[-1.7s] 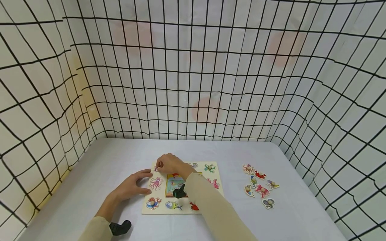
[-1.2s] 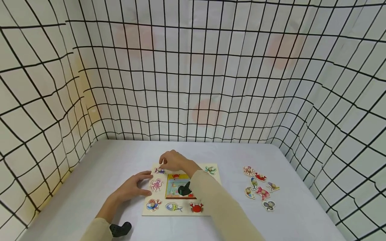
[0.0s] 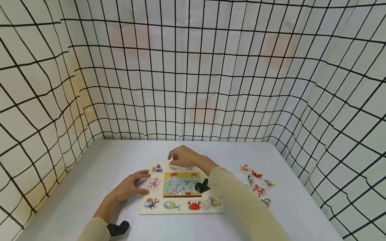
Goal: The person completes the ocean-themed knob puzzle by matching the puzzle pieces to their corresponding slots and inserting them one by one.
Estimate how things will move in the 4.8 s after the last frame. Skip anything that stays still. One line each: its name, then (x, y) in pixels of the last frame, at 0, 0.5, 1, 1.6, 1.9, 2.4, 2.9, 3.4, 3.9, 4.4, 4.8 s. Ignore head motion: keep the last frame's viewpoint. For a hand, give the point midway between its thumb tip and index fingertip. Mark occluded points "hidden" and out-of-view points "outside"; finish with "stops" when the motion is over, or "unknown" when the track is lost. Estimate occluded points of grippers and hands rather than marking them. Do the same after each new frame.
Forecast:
yellow sea snail puzzle piece: (247, 190) (247, 190) (247, 190) (247, 190) (247, 190) (247, 190) (247, 190) (246, 190) (245, 190) (243, 183) (239, 176)
right hand: (172, 161) (184, 160) (197, 162) (218, 166) (223, 169) (228, 171) (238, 180) (242, 188) (244, 188) (244, 182) (241, 177)

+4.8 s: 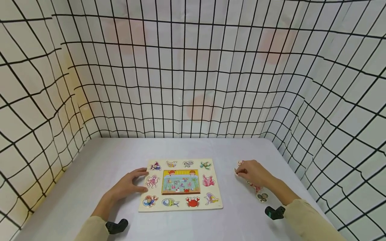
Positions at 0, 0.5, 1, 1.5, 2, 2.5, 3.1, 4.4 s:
yellow sea snail puzzle piece: (237, 173) (230, 166) (225, 161) (216, 158) (207, 157) (196, 157) (188, 157) (176, 159)
right hand: (239, 173) (232, 166) (227, 162) (219, 159) (209, 158) (198, 158) (191, 159) (179, 160)

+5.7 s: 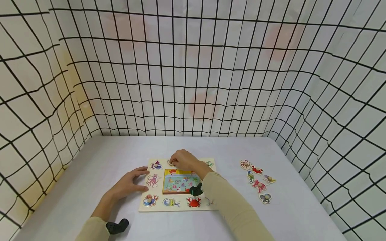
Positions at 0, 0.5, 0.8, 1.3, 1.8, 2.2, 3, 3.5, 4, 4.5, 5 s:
right hand: (173, 162) (172, 164) (172, 164) (172, 163) (176, 160) (180, 159) (185, 158) (189, 158) (191, 157) (195, 156) (201, 156)

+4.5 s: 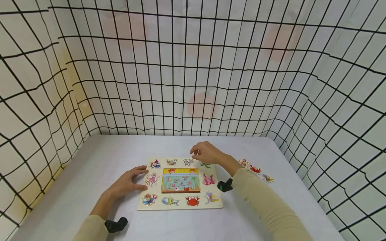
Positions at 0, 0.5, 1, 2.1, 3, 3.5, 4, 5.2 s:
right hand: (194, 155) (200, 155) (205, 156) (213, 158) (221, 162) (227, 164) (234, 167) (250, 174)

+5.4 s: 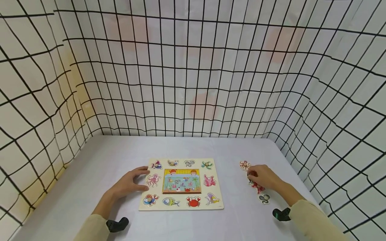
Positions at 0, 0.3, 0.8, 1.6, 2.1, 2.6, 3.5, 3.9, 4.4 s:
blue and yellow striped fish puzzle piece: (250, 178) (250, 178) (250, 176) (243, 168) (236, 167) (229, 166) (215, 170) (209, 173) (199, 177)
right hand: (250, 176) (250, 177) (250, 175) (244, 169) (237, 167) (229, 168) (217, 171) (211, 174) (201, 178)

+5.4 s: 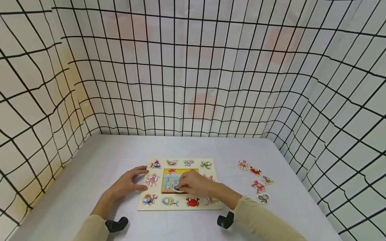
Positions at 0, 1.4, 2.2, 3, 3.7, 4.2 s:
blue and yellow striped fish puzzle piece: (178, 188) (167, 201) stops
right hand: (181, 190) (168, 203) (170, 201) (182, 187) (204, 175) (215, 167)

